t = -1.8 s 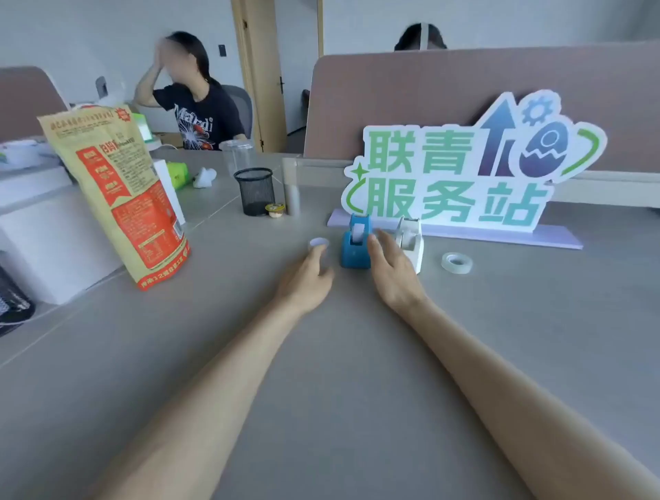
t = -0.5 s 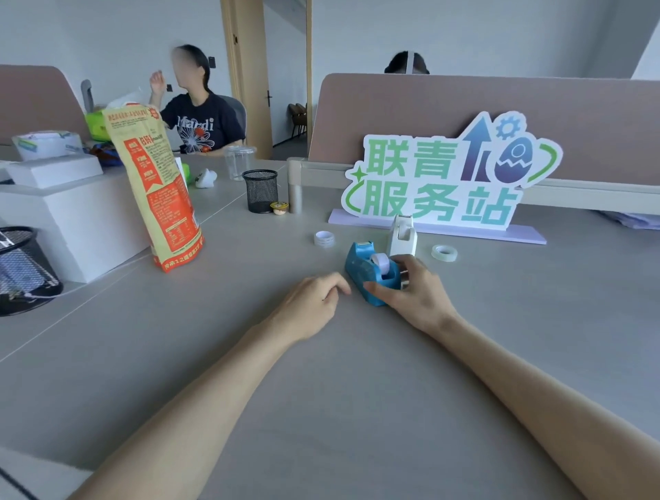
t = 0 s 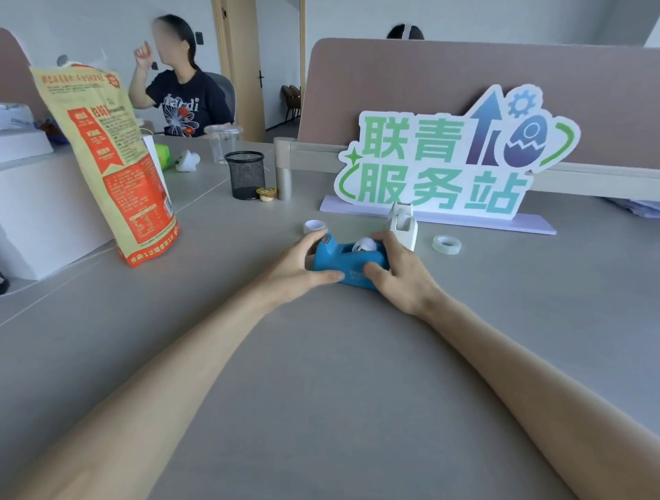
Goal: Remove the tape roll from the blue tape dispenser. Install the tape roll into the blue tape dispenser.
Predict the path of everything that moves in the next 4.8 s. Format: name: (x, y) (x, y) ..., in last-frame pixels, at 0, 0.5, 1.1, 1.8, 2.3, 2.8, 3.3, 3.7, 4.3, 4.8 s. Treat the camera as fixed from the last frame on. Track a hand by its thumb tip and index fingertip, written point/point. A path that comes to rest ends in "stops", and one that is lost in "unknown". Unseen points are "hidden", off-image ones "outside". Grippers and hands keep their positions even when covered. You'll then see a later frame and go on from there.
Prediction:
blue tape dispenser: (351, 265) (346, 267) (352, 267) (359, 251) (366, 249) stops
thin pale purple tape roll: (365, 246) (361, 248) (366, 263) (372, 283) (364, 292) (365, 294) (387, 298) (380, 297) (380, 285) (379, 286)
small white plastic spool: hidden hidden hidden (372, 283) (366, 292) (366, 294) (355, 284) (343, 288) (348, 282) (368, 270)
left hand: (344, 274)/(331, 232) (324, 260)/(327, 236) (323, 259)/(327, 235) (349, 263)/(329, 226) (335, 274)/(345, 270) (359, 306)/(368, 285) (357, 291)/(358, 282) (345, 291)/(351, 277) (348, 286)/(350, 270) (330, 279)/(339, 264)
right hand: (371, 264)/(366, 249) (366, 247)/(350, 247) (378, 246)/(356, 250) (380, 273)/(379, 270) (376, 281)/(375, 270) (366, 296)/(369, 271) (393, 298)/(373, 279) (375, 290)/(375, 280) (375, 279)/(369, 267) (374, 275)/(374, 268)

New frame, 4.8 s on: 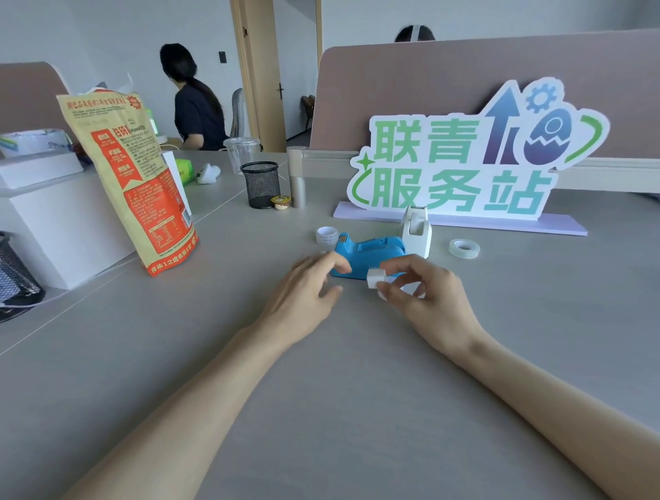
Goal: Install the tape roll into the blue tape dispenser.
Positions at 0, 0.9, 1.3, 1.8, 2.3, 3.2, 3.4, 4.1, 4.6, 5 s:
tape roll with printed text: (327, 235) (320, 241) (369, 262) (379, 266) (384, 276) (385, 280) (385, 278) (383, 282) (383, 276) (379, 272)
left hand: (340, 287)/(348, 271) (318, 246)/(320, 255) (362, 267)/(366, 274) (364, 269)/(383, 262) (361, 268)/(375, 266) (359, 274)/(366, 272) (355, 271)/(360, 272) (357, 271)/(359, 275) (345, 258)/(359, 268) (353, 268)/(359, 277)
right hand: (383, 282)/(383, 274) (384, 283)/(382, 275) (387, 280)/(386, 274) (385, 277)/(396, 263) (375, 286)/(386, 274) (378, 289)/(388, 274) (387, 291)/(388, 271) (381, 278)/(385, 272) (382, 284)/(385, 257) (383, 281)/(388, 261)

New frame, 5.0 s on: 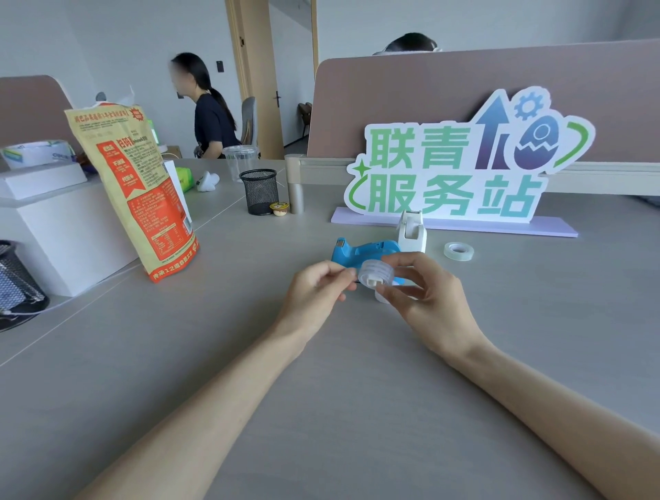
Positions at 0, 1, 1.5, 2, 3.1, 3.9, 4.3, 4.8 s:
tape roll with printed text: (375, 274) (381, 238) (380, 243) stops
small white plastic spool: (373, 280) (381, 242) hidden hidden hidden hidden hidden hidden
left hand: (350, 271)/(356, 279) (359, 237)/(359, 245) (362, 240)/(360, 248) (361, 241)/(359, 249) (316, 230)/(322, 237) (309, 241)/(312, 248) (320, 261)/(320, 270) (319, 273)/(330, 271)
right hand: (379, 283)/(384, 264) (390, 242)/(388, 223) (398, 244)/(391, 228) (398, 252)/(382, 242) (389, 256)/(379, 235) (389, 255)/(380, 235) (389, 257)/(379, 238) (385, 261)/(383, 236)

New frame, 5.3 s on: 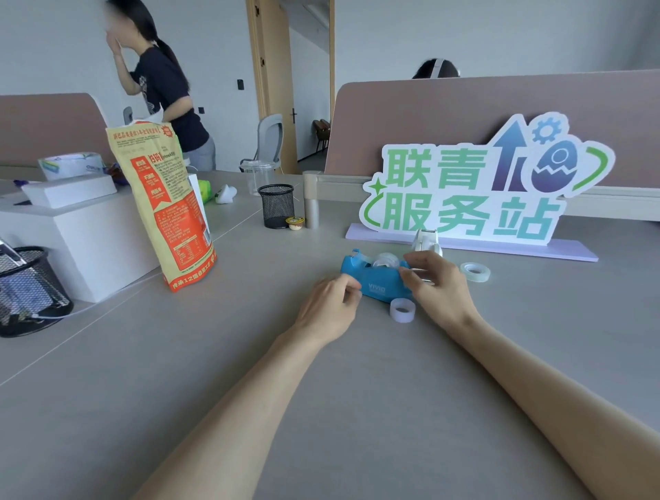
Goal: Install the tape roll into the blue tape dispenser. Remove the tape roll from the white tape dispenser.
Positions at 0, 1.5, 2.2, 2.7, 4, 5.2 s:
blue tape dispenser: (377, 279) (368, 253) stops
white tape dispenser: (426, 243) (426, 243) (425, 257) (418, 254) (422, 331) (427, 292)
thin pale purple tape roll: (402, 310) (402, 310) (338, 259) (339, 251) stops
tape roll with printed text: (387, 261) (369, 236) stops
clear whitish tape roll: hidden (427, 250) hidden hidden (430, 305) (454, 334)
left hand: (356, 289)/(358, 287) (376, 286)/(381, 279) (331, 266)/(331, 257) (329, 267)/(325, 244) (401, 328)/(402, 285) (436, 326)/(432, 314)
right hand: (403, 269)/(404, 262) (432, 298)/(420, 291) (417, 275)/(422, 251) (413, 262)/(431, 222) (434, 300)/(421, 292) (459, 324)/(458, 313)

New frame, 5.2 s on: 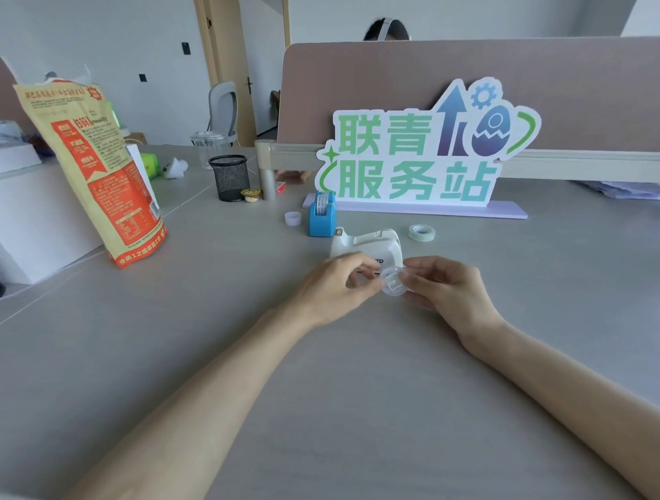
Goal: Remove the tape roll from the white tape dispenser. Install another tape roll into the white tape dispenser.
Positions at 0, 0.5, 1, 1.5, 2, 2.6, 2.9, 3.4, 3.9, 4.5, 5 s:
small translucent plastic spool: (392, 280) (383, 283) (390, 280) (382, 281) (381, 281) (388, 278) (392, 264) (395, 259) (394, 268) (388, 261) (393, 257)
clear whitish tape roll: (393, 281) (383, 287) (391, 279) (422, 282) stops
clear greenish tape roll: (421, 232) (421, 232) (421, 232) (421, 232) (420, 234) (422, 253) (407, 260) (404, 262) (402, 269) (397, 263) (401, 260)
left hand: (382, 279)/(379, 270) (381, 280)/(377, 277) (381, 262)/(390, 267) (382, 287)/(387, 270) (381, 284)/(381, 273) (392, 281)/(386, 272) (394, 271)/(389, 262) (392, 266)/(392, 253) (392, 271)/(393, 261) (389, 265)/(383, 260) (390, 261)/(389, 249)
right hand: (402, 276)/(402, 267) (393, 283)/(393, 274) (404, 273)/(401, 265) (431, 268)/(422, 269) (428, 249)/(421, 233) (430, 261)/(429, 266) (414, 267)/(406, 270) (417, 266)/(402, 270) (412, 272)/(402, 275) (406, 293)/(397, 271) (407, 288)/(401, 268)

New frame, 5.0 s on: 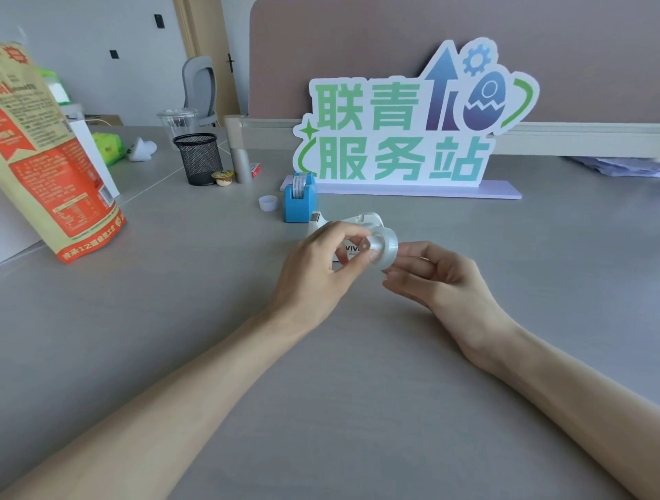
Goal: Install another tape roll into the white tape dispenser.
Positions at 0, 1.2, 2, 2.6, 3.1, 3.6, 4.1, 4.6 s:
small translucent plastic spool: (374, 245) (387, 261) (392, 259) (396, 258) (395, 247) (365, 209) (362, 213) (363, 219)
clear greenish tape roll: (384, 248) (386, 255) (386, 257) (395, 258) (394, 246) (364, 208) (362, 212) (363, 217)
left hand: (372, 250)/(370, 236) (383, 257)/(382, 255) (381, 259)/(384, 242) (383, 269)/(372, 250) (342, 226)/(342, 229) (323, 221)/(327, 215) (323, 206)/(322, 202) (322, 210)/(323, 205)
right hand: (390, 280)/(384, 257) (387, 267)/(385, 256) (403, 242)/(392, 250) (396, 261)/(386, 246) (398, 249)/(396, 234) (372, 206)/(369, 186) (368, 210)/(368, 195) (367, 214)/(364, 212)

